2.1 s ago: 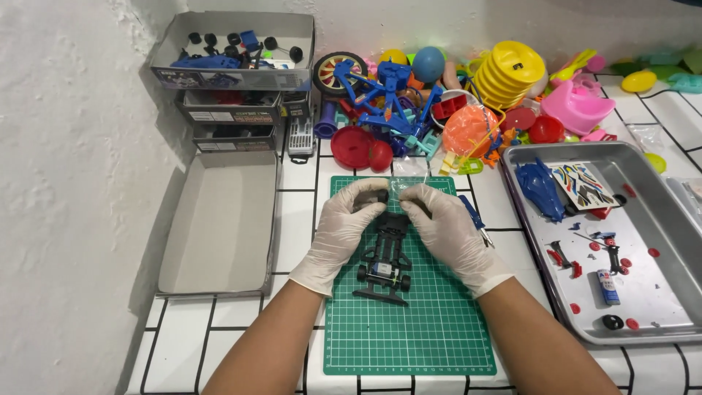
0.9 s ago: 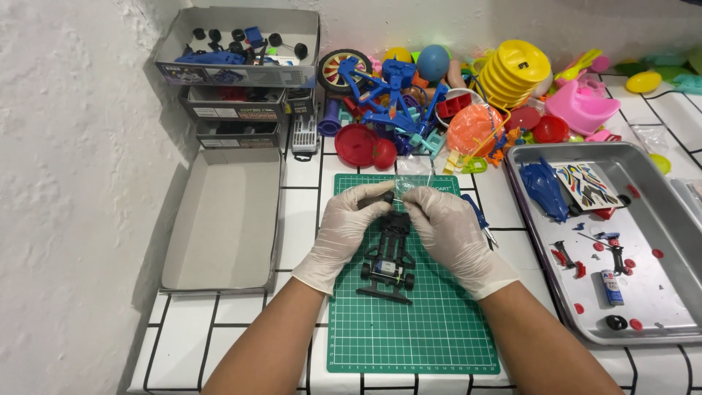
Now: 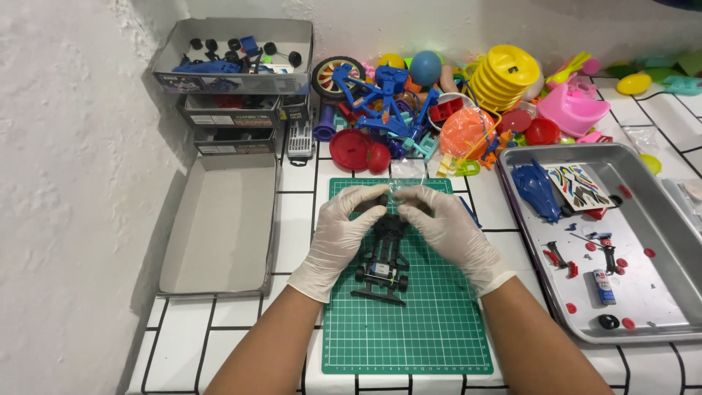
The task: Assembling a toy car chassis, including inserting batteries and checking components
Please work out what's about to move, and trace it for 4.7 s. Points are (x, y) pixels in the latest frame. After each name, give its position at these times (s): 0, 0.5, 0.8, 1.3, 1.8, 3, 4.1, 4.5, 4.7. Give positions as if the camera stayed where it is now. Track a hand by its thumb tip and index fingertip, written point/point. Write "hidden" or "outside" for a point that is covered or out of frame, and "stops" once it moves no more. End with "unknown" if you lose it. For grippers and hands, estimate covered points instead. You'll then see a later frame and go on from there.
black toy car chassis: (383, 258) (383, 258) (383, 258) (383, 258) (383, 258) (370, 222) (378, 222) stops
black wheel with metal axle: (384, 200) (395, 203) (415, 187) (419, 190) (438, 187) (430, 196) (420, 193) (411, 195) (412, 195)
small black wheel: hidden hidden (348, 202) (349, 194) (354, 216) hidden hidden hidden hidden
left hand: (386, 206)/(382, 184) (376, 197)/(369, 172) (343, 195)/(338, 180) (359, 203)/(356, 177) (371, 215)/(361, 198) (361, 201)/(359, 189) (379, 205)/(373, 192) stops
right hand: (396, 208)/(389, 197) (392, 213)/(394, 194) (410, 198)/(420, 171) (407, 200)/(412, 175) (426, 195)/(427, 180) (427, 188)/(417, 187) (414, 193)/(410, 178) (408, 199)/(410, 185) (409, 198)/(412, 185)

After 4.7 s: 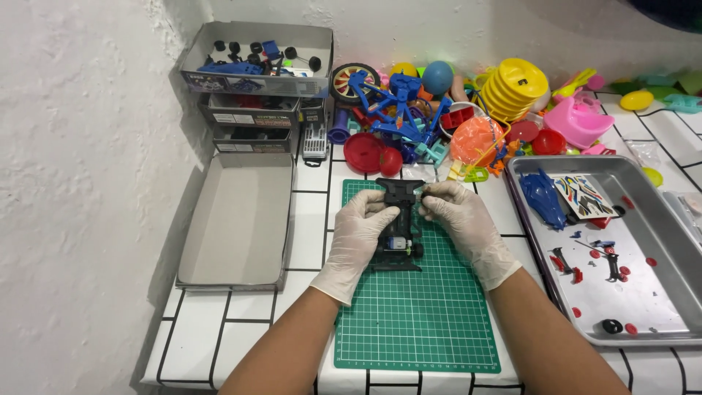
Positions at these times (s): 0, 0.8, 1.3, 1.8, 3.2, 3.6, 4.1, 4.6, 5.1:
black toy car chassis: (398, 224) (400, 225) (400, 224) (422, 214) (406, 222) (397, 231) stops
black wheel with metal axle: (424, 197) (423, 197) (423, 197) (443, 189) (425, 197) (422, 206) hidden hidden hidden
left hand: (400, 207)/(390, 195) (402, 206)/(391, 193) (404, 205)/(394, 191) (376, 212)/(366, 194) (381, 197)/(382, 180) (381, 199)/(382, 182) (384, 202)/(388, 186) (383, 200)/(386, 185) (378, 195)/(379, 189)
right hand: (422, 200)/(425, 188) (425, 200)/(422, 191) (425, 198)/(416, 194) (445, 183)/(436, 183) (426, 195)/(420, 194) (417, 212)/(414, 203) (414, 218)/(404, 205) (415, 212)/(405, 203) (423, 207)/(405, 196)

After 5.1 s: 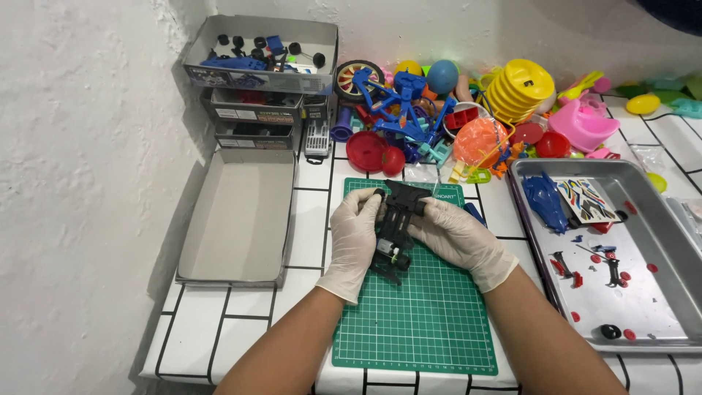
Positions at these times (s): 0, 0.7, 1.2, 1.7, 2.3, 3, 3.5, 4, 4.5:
black toy car chassis: (396, 228) (402, 214) (402, 215) (401, 213) (411, 212) (419, 217) (409, 218) (395, 215) (393, 220)
black wheel with metal axle: hidden hidden hidden hidden (435, 188) (433, 188) (428, 188) (417, 189) (419, 195)
small black wheel: (380, 194) (387, 186) (388, 185) (389, 183) (390, 190) (395, 199) (384, 193) stops
left hand: (380, 194)/(380, 188) (425, 222)/(388, 174) (419, 221)/(386, 174) (424, 219)/(387, 173) (397, 199)/(390, 178) (397, 199)/(408, 188) (384, 191)/(402, 190) (385, 186)/(403, 189) (389, 189)/(403, 196)
right hand: (424, 208)/(407, 197) (426, 205)/(411, 195) (427, 212)/(416, 192) (427, 202)/(413, 191) (437, 194)/(430, 176) (432, 189)/(432, 173) (427, 193)/(427, 175) (421, 199)/(423, 180) (420, 203)/(423, 186)

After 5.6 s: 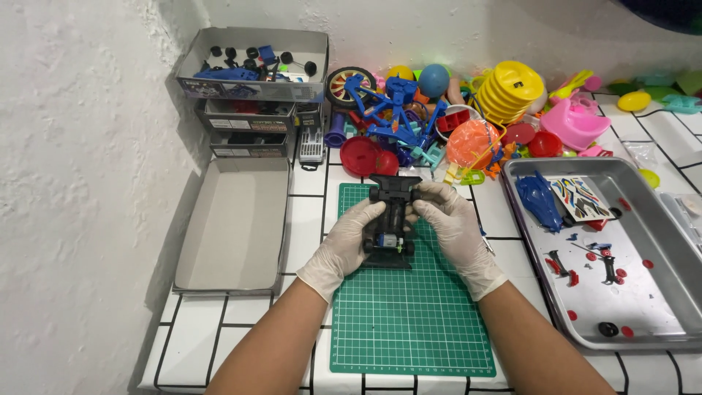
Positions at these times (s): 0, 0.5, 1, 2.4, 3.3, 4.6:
black toy car chassis: (392, 221) (396, 222) (394, 224) (391, 218) (377, 214) (390, 219)
black wheel with metal axle: (415, 194) (421, 197) (417, 198) (437, 191) (439, 191) (419, 197)
small black wheel: (374, 194) (377, 197) (375, 198) (367, 196) (357, 188) (373, 191)
left hand: (396, 203)/(398, 190) (395, 201)/(386, 186) (391, 199)/(385, 190) (383, 196)/(375, 185) (369, 190)/(362, 178) (386, 199)/(378, 178)
right hand: (415, 202)/(418, 185) (411, 207)/(416, 185) (409, 206)/(415, 186) (429, 195)/(433, 181) (431, 196)/(436, 182) (415, 206)/(418, 192)

